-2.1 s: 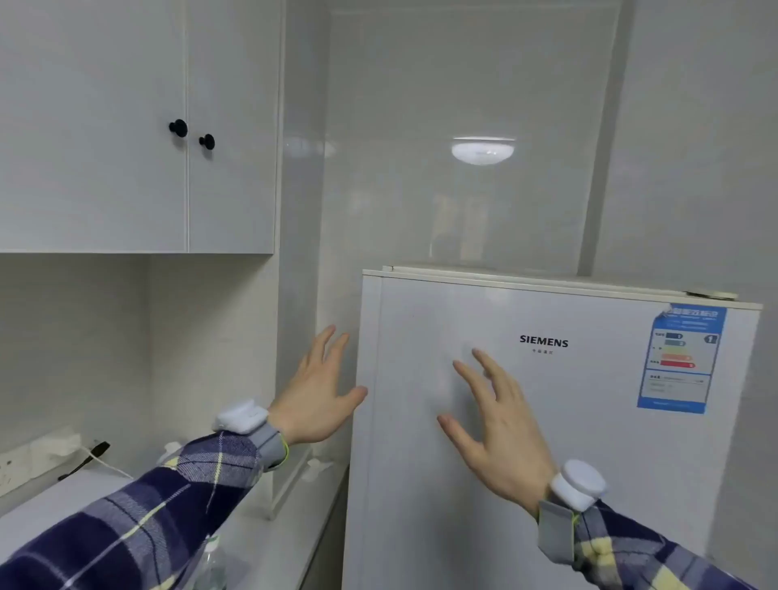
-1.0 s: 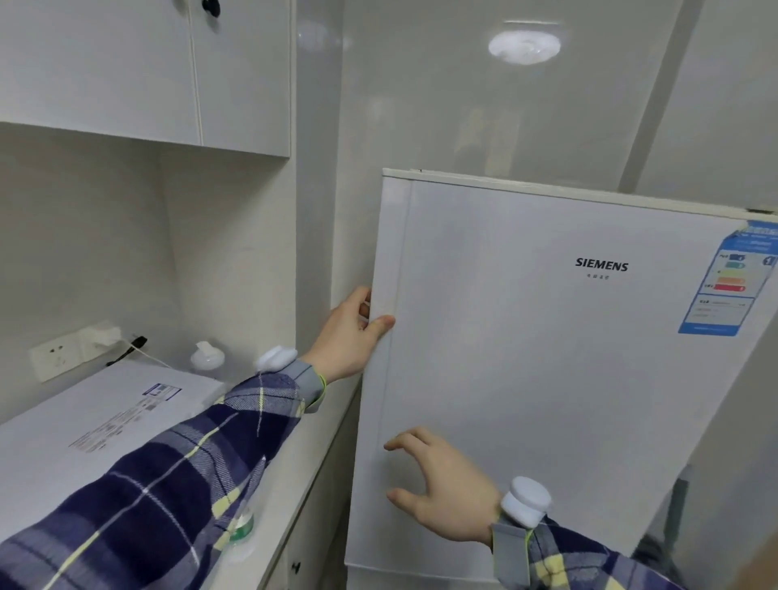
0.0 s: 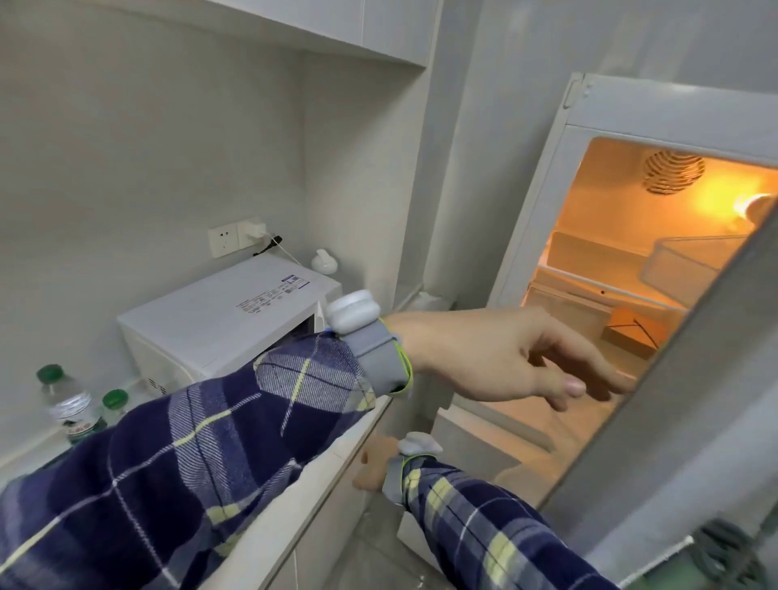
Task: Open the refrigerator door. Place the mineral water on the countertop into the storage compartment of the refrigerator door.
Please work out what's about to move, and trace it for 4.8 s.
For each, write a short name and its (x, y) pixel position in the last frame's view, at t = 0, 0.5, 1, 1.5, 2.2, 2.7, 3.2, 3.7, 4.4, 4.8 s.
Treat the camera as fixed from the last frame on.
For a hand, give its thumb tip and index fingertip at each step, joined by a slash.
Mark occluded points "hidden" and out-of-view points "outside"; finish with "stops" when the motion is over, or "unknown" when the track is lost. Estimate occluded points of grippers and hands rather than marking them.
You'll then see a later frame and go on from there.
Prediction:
white refrigerator door: (687, 426) outside stops
green-capped water bottle: hidden hidden (290, 421) (290, 421) (296, 438) (346, 442) (483, 436) (634, 456) (665, 517) (683, 524)
green-capped water bottle: hidden (253, 455) (253, 455) (253, 455) (255, 449) (313, 441) (422, 431) (510, 436) (525, 444) (548, 451)
left hand: (559, 372)/(594, 369) (409, 386)/(423, 392) (365, 425)/(378, 426) (261, 431)/(270, 418) (248, 459)/(251, 431) (306, 442)/(309, 423) (407, 421)/(417, 403) (502, 425)/(517, 407) (519, 429)/(535, 412) (536, 432)/(553, 419)
right hand: (362, 483)/(372, 471) (440, 510)/(458, 514) (429, 494)/(438, 488) (326, 428)/(327, 408) (294, 438)/(287, 425) (345, 428)/(338, 413) (491, 421)/(488, 397) (633, 459)/(618, 418) (672, 512)/(668, 482) (704, 508)/(710, 483)

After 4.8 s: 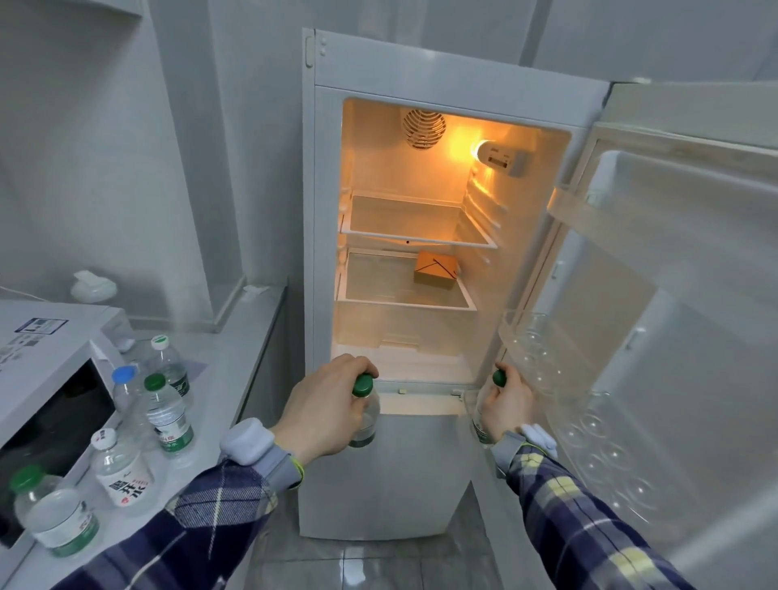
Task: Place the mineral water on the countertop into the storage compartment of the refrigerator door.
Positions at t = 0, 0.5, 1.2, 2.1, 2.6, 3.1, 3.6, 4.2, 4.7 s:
green-capped water bottle: (363, 412) (374, 397) (423, 419) (513, 425) (511, 421) (511, 423) (514, 429) stops
left hand: (364, 392)/(375, 373) (370, 385)/(379, 366) (413, 396)/(419, 375) (392, 424)/(389, 407) (369, 423)/(365, 407) (372, 432)/(369, 416) (305, 488)/(301, 469) outside outside
right hand: (496, 390)/(497, 369) (497, 389)/(495, 364) (444, 463)/(443, 413) (492, 441)/(522, 432) (492, 446)/(518, 443) (487, 443)/(522, 445) (376, 486)/(373, 470) outside/(64, 583) outside

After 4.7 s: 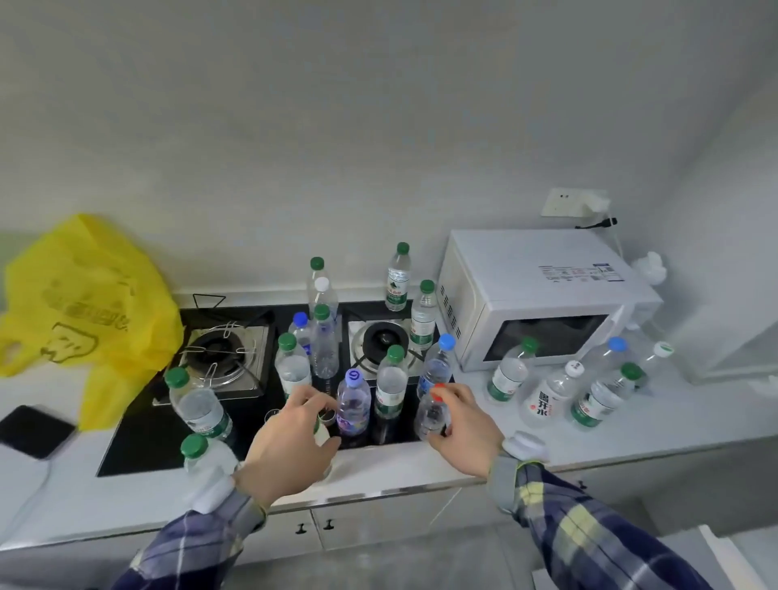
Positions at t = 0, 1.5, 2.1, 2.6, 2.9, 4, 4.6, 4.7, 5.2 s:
red-capped clear bottle: (432, 414) (581, 552) outside outside outside hidden hidden hidden hidden
green-capped water bottle: (316, 438) (534, 489) outside outside outside outside outside outside outside
left hand: (339, 436)/(337, 406) (532, 479)/(547, 476) outside outside outside outside outside outside outside
right hand: (430, 433)/(430, 390) (612, 551)/(606, 519) outside outside unknown

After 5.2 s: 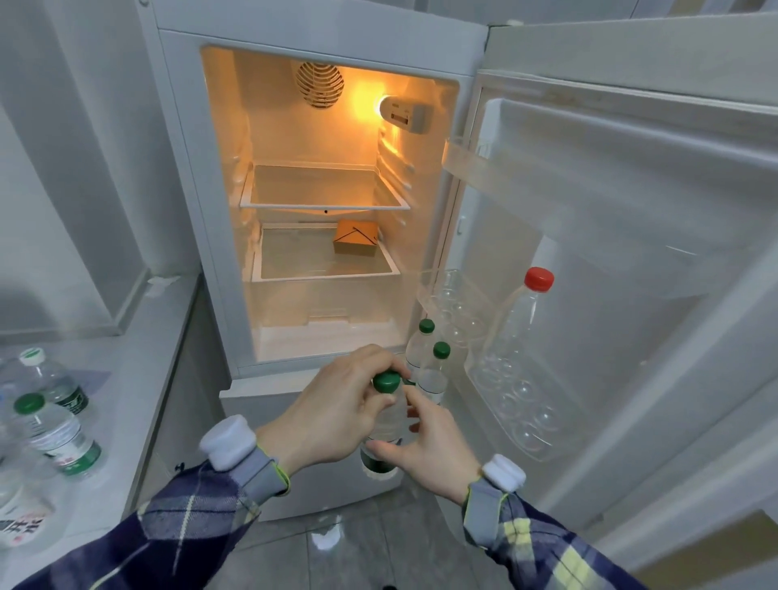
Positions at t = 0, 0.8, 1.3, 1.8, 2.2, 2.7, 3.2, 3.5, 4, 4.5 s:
green-capped water bottle: (384, 426) (437, 408) (438, 406) (443, 405) (457, 392) stops
left hand: (389, 395)/(407, 377) (343, 400)/(343, 376) (311, 404)/(311, 383) (313, 412)/(314, 391) (272, 462)/(271, 436) outside outside unknown
right hand: (370, 441)/(382, 399) (430, 425)/(439, 394) (426, 417)/(450, 394) (435, 426)/(465, 411) (346, 458)/(348, 440) (112, 561)/(101, 542) outside outside outside outside

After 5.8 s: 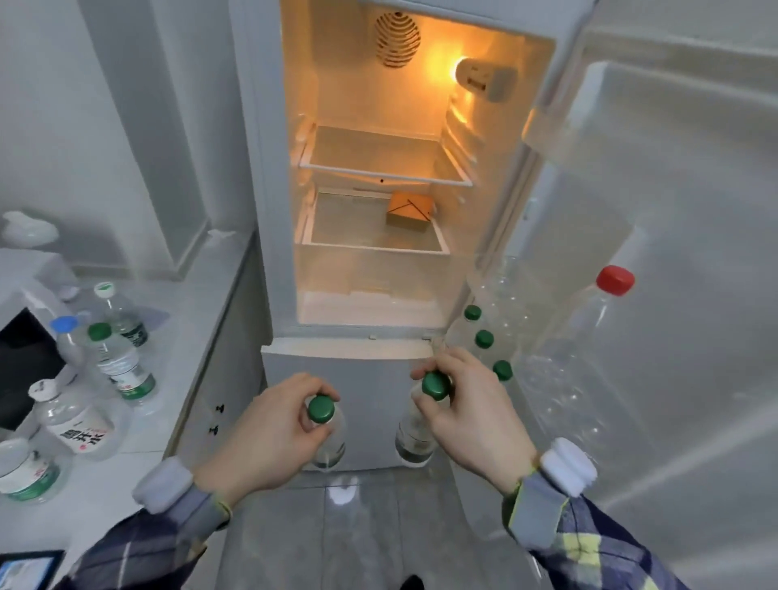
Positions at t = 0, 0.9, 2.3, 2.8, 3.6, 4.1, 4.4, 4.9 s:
green-capped water bottle: (421, 421) (494, 420) (530, 447) (542, 436) stops
green-capped water bottle: (326, 432) (381, 425) (417, 435) (512, 453) (589, 478) (582, 479) (587, 470) (587, 470)
left hand: (328, 427)/(333, 408) (379, 427)/(389, 407) (410, 433)/(419, 416) (485, 432)/(502, 414) (447, 438)/(459, 428) (439, 434)/(454, 426) (422, 439)/(437, 431) (239, 464)/(244, 446)
right hand: (416, 394)/(411, 380) (497, 408)/(496, 397) (546, 436)/(534, 425) (477, 488)/(492, 435) (552, 482)/(593, 469) (553, 490)/(607, 476) (515, 501)/(537, 487) (305, 448)/(298, 435)

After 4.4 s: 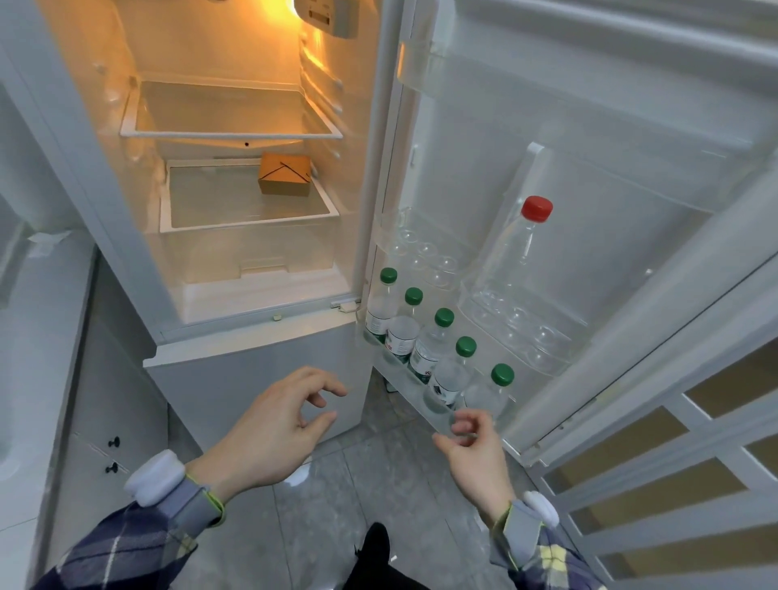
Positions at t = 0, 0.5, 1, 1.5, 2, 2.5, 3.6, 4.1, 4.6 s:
green-capped water bottle: hidden hidden hidden hidden hidden hidden outside (65, 510) (187, 365)
purple-labelled water bottle: hidden hidden outside outside outside outside outside (200, 434) (281, 358)
left hand: (333, 412)/(345, 400) (119, 509)/(121, 487) outside outside unknown
right hand: (435, 437)/(451, 418) (204, 462)/(193, 451) outside outside unknown

